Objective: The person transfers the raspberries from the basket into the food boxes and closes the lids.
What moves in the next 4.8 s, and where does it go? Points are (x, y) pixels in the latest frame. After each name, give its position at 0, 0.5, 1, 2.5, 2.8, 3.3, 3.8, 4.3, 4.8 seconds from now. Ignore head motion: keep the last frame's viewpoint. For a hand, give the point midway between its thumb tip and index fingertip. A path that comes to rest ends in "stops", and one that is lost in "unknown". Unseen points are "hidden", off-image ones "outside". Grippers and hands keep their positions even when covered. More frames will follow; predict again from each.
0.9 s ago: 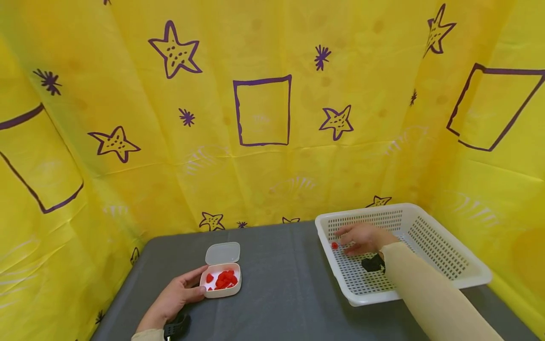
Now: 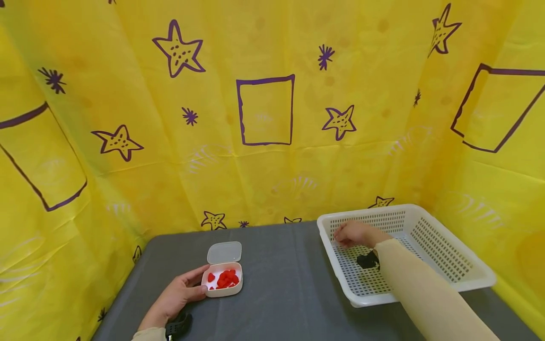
translucent plastic lid: (224, 252) (224, 252) (224, 252) (224, 252) (224, 252) (224, 252) (228, 251) (229, 243) (225, 241)
left hand: (204, 280) (204, 279) (204, 279) (200, 277) (185, 254) (192, 246) (198, 246) (198, 240) (200, 240)
right hand: (333, 241) (311, 211) (239, 259) (247, 248) (254, 241) (243, 244) (240, 248) (242, 241) (237, 238)

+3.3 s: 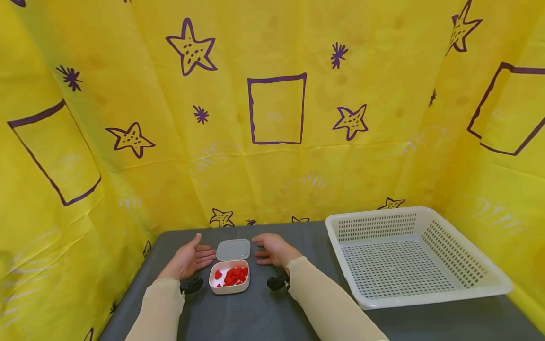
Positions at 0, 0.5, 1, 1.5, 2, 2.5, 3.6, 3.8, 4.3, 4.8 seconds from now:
translucent plastic lid: (233, 249) (236, 249) (237, 241) (234, 239) (229, 246) (231, 252) (225, 273) stops
left hand: (201, 242) (206, 242) (207, 237) (209, 237) (207, 251) (211, 260) (210, 279) (212, 280) stops
right hand: (251, 242) (248, 245) (250, 239) (245, 236) (240, 241) (242, 244) (231, 276) stops

